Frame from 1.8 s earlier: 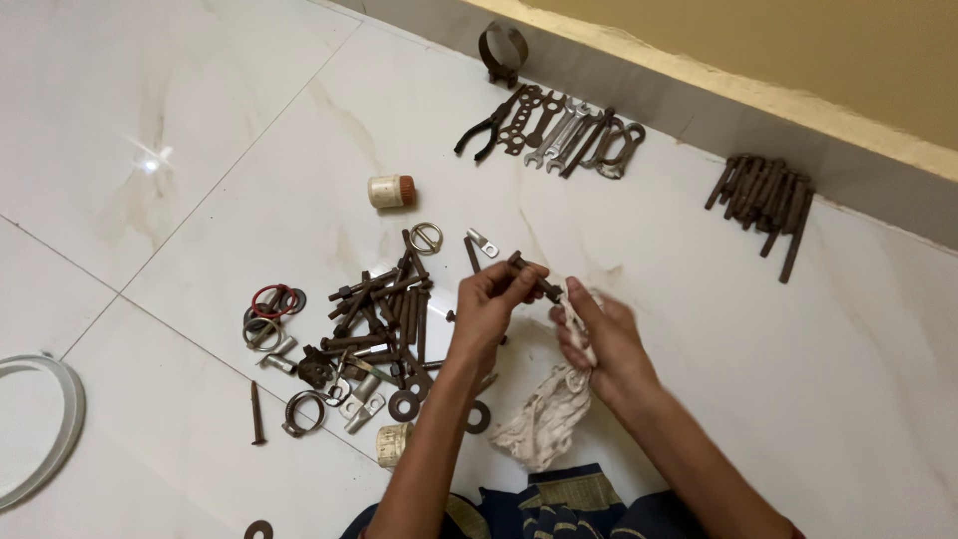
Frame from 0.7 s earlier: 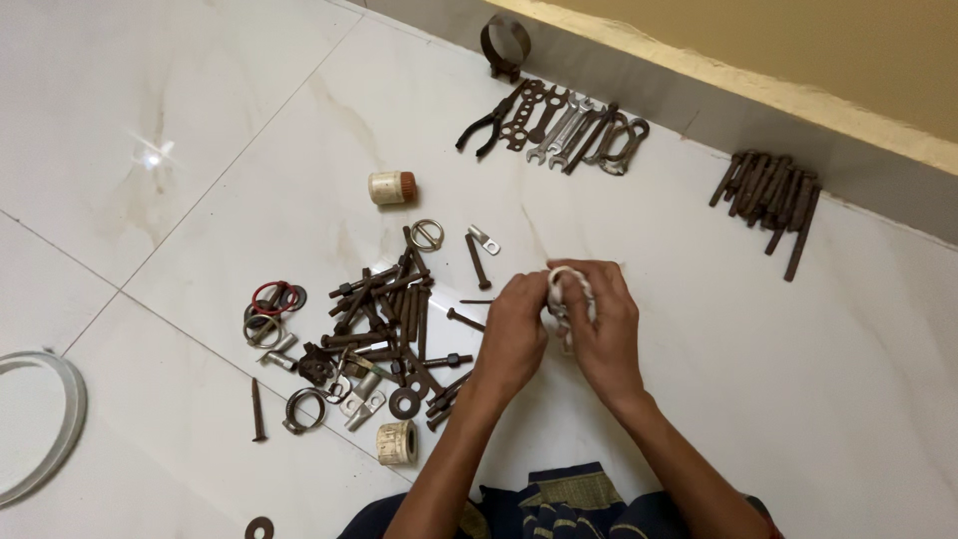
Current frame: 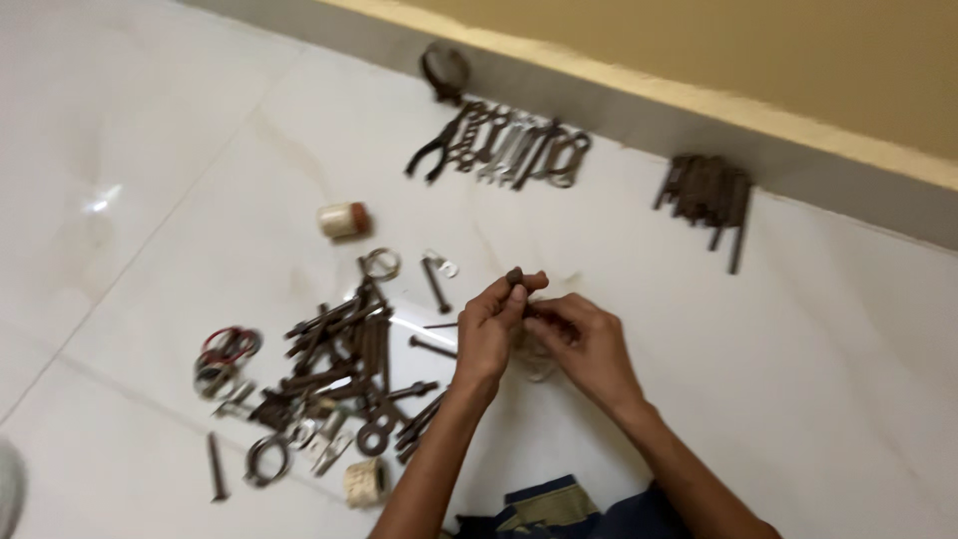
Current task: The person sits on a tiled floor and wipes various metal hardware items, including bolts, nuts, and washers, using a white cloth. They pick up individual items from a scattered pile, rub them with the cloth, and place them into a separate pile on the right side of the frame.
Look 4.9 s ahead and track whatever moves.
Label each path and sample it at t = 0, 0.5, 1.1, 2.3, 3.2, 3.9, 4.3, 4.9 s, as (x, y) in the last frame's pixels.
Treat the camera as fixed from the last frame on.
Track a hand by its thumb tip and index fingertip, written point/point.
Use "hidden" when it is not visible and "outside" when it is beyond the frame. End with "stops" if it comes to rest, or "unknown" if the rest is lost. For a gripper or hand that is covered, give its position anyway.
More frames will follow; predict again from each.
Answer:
white cloth: (534, 356) (534, 356) (534, 356) (488, 324) (483, 316) (475, 299) (485, 305) (494, 329)
rusty bolt with nut: (519, 292) (725, 234) (709, 205) hidden hidden hidden hidden hidden
long rusty bolt: hidden hidden hidden (384, 311) (466, 310) (474, 299) (482, 300) (497, 302)
left hand: (521, 288)/(540, 283) (631, 278)/(613, 215) (564, 265)/(559, 246) (369, 337)/(367, 317) (478, 322)/(484, 300) (480, 310)/(484, 292) (480, 305)/(487, 294) (500, 308)/(496, 309)
right hand: (535, 323)/(535, 305) (703, 230)/(709, 238) (691, 200)/(708, 192) (500, 341)/(501, 304) (518, 332)/(502, 312) (493, 324)/(497, 295) (500, 323)/(501, 307) (512, 305)/(521, 300)

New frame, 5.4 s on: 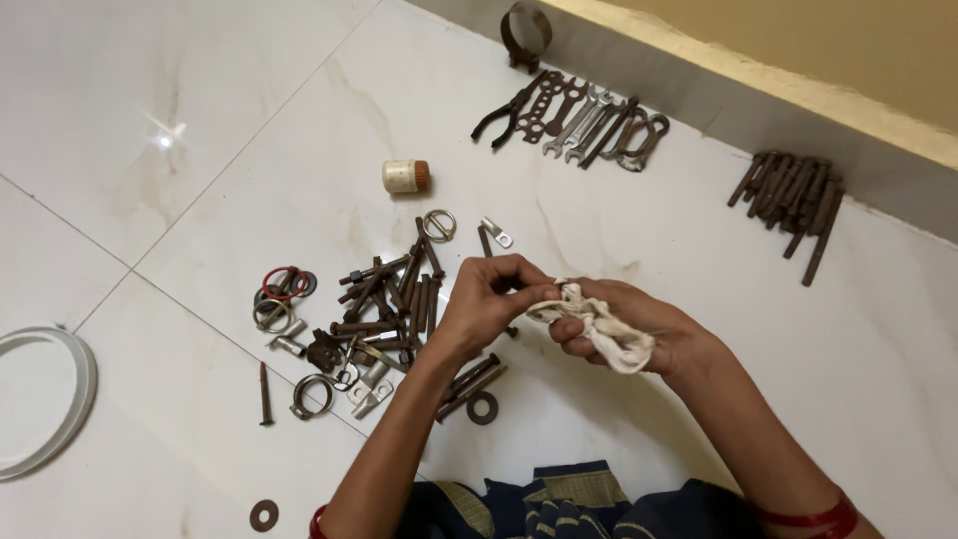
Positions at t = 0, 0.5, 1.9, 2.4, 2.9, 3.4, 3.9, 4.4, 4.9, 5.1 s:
white cloth: (602, 328) (568, 276) (578, 279) (593, 338) (578, 334) (578, 297) (595, 340) (559, 278) (592, 350) (592, 350)
long rusty bolt: (554, 287) hidden (565, 291) (563, 297) (564, 295) (570, 287) (557, 277) (542, 267) (546, 296) (544, 300)
left hand: (552, 291)/(550, 288) (561, 266)/(564, 276) (563, 296)/(559, 289) (558, 298)/(561, 284) (558, 296)/(557, 283) (562, 295)/(554, 289) (557, 300)/(565, 285) (529, 255)/(540, 256) (531, 274)/(546, 272) (527, 268)/(536, 264)
right hand: (568, 272)/(548, 301) (569, 269)/(594, 263) (578, 274)/(599, 259) (572, 278)/(548, 291) (577, 273)/(587, 267) (585, 264)/(597, 252) (568, 288)/(553, 303) (561, 295)/(574, 260) (573, 291)/(550, 319) (589, 291)/(589, 315)

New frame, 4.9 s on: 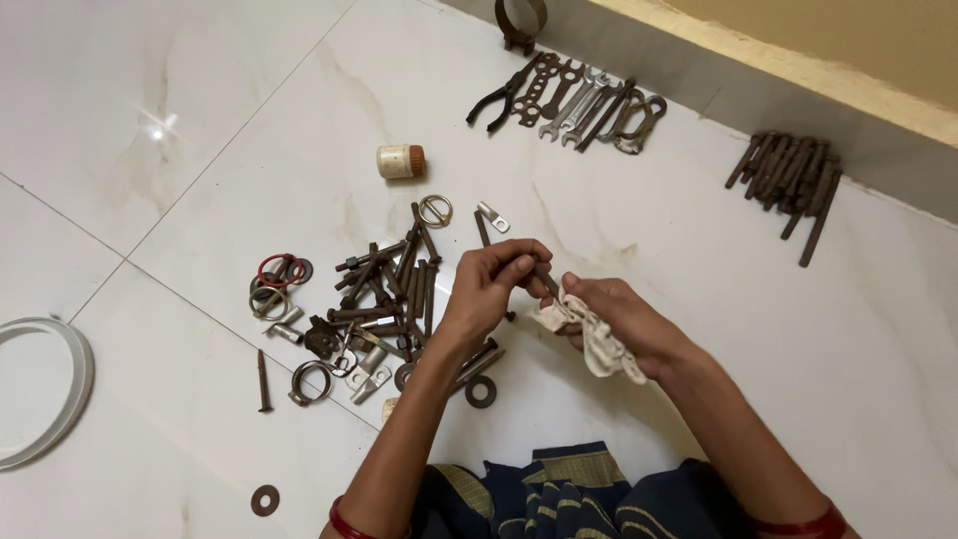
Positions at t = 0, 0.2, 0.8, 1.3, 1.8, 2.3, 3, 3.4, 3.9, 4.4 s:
white cloth: (593, 335) (592, 335) (609, 278) (756, 256) (593, 247) (625, 236) (687, 337) (533, 290) (541, 345) (592, 294)
long rusty bolt: (546, 281) (545, 286) (553, 294) (506, 269) (514, 280) (517, 280) (505, 285) (477, 282) (510, 300) (524, 298)
left hand: (531, 260)/(546, 258) (527, 254)/(536, 250) (556, 285)/(555, 277) (502, 255)/(498, 250) (512, 269)/(507, 263) (516, 271)/(512, 266) (501, 275)/(496, 269) (478, 268)/(473, 265) (517, 287)/(513, 279) (545, 293)/(533, 284)
right hand: (573, 276)/(551, 305) (590, 277)/(589, 301) (609, 294)/(616, 273) (752, 250)/(763, 244) (607, 250)/(609, 242) (616, 244)/(616, 213) (683, 345)/(705, 302) (537, 298)/(554, 244) (567, 357)/(530, 335) (597, 293)/(591, 275)

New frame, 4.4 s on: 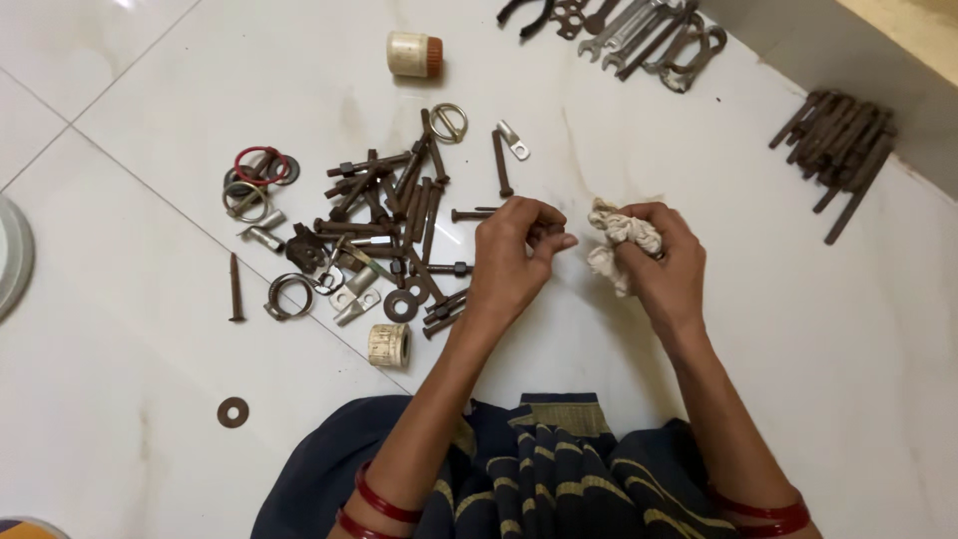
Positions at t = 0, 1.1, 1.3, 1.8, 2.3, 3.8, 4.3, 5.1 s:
white cloth: (618, 243) (619, 250) (623, 246) (625, 239) (619, 248) (612, 240) (606, 245) (596, 248)
long rusty bolt: (545, 235) (587, 252) (585, 249) (592, 246) (588, 248) (583, 252) (578, 256) (573, 255)
left hand: (570, 233)/(558, 222) (592, 262)/(592, 257) (588, 262)/(589, 258) (588, 265)/(590, 262) (588, 264)/(588, 261) (585, 265)/(588, 263) (585, 268)/(590, 259) (574, 261)/(586, 248)
right hand: (624, 242)/(621, 221) (605, 245)/(616, 230) (598, 239)/(613, 210) (584, 246)/(613, 225) (593, 249)/(616, 235) (587, 242)/(601, 232) (590, 244)/(595, 227) (586, 247)/(591, 225)

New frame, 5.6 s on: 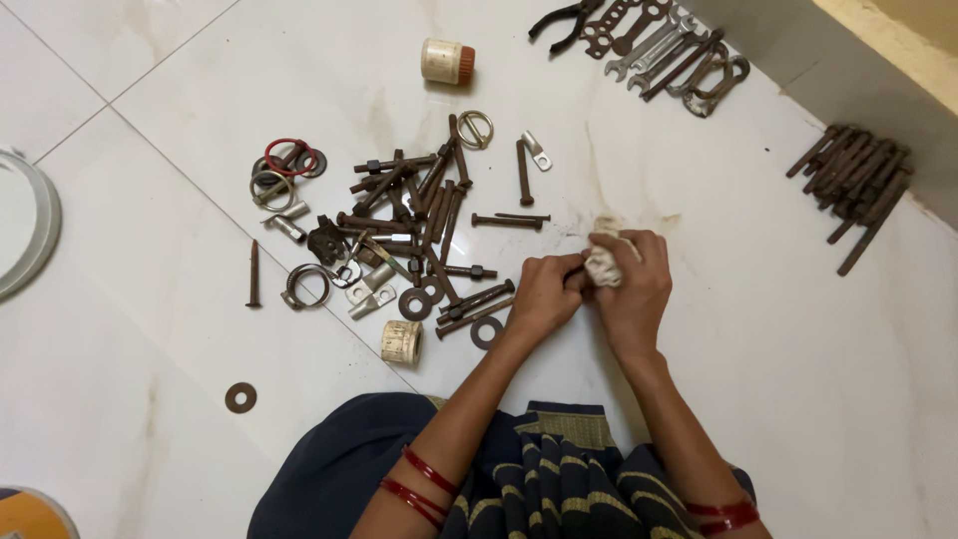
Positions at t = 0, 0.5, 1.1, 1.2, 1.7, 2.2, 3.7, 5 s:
white cloth: (603, 262) (613, 262) (605, 284) (606, 260) (612, 265) (604, 285) (589, 290) (571, 272)
long rusty bolt: (579, 265) (586, 266) (584, 266) (583, 270) (586, 267) (583, 262) (568, 265) (554, 266)
left hand: (579, 274)/(592, 263) (586, 272)/(594, 266) (593, 273)/(593, 269) (585, 276)/(592, 269) (588, 275)/(595, 274) (584, 274)/(590, 265) (567, 260)/(572, 252) (550, 252)/(565, 238)
right hand: (595, 265)/(595, 236) (591, 256)/(601, 241) (599, 246)/(597, 240) (596, 263)/(597, 232) (603, 241)/(604, 245) (615, 245)/(605, 236) (574, 292)/(586, 280) (565, 276)/(570, 257)

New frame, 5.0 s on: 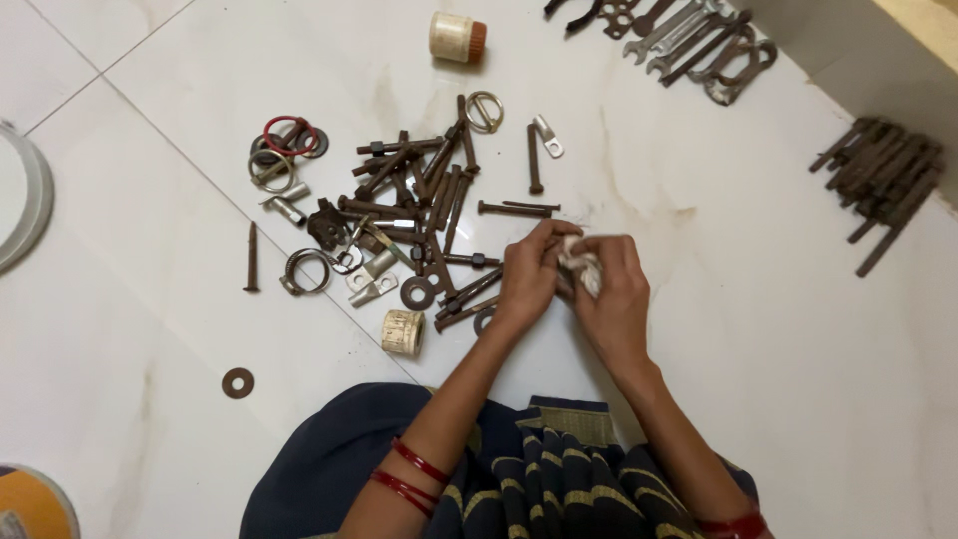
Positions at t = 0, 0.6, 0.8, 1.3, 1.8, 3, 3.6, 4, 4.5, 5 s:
white cloth: (581, 265) (606, 276) (607, 277) (623, 292) (615, 296) (594, 268) (638, 283) (607, 263) (599, 276) (640, 258)
long rusty bolt: (563, 258) (575, 261) (576, 259) (585, 268) (591, 258) (573, 259) (595, 268) (578, 250) (575, 257) (599, 253)
left hand: (559, 242)/(575, 229) (588, 246)/(574, 248) (588, 245)/(574, 247) (580, 239)/(572, 238) (582, 231)/(570, 243) (574, 241)/(568, 248) (576, 257)/(576, 243) (574, 261)/(570, 236) (573, 265)/(573, 247) (572, 267)/(576, 249)
right hand: (574, 269)/(581, 249) (593, 280)/(602, 256) (598, 278)/(604, 256) (611, 290)/(617, 273) (620, 305)/(617, 285) (585, 265)/(582, 233) (632, 284)/(632, 257) (612, 277)/(597, 242) (590, 272)/(590, 241) (642, 265)/(638, 233)

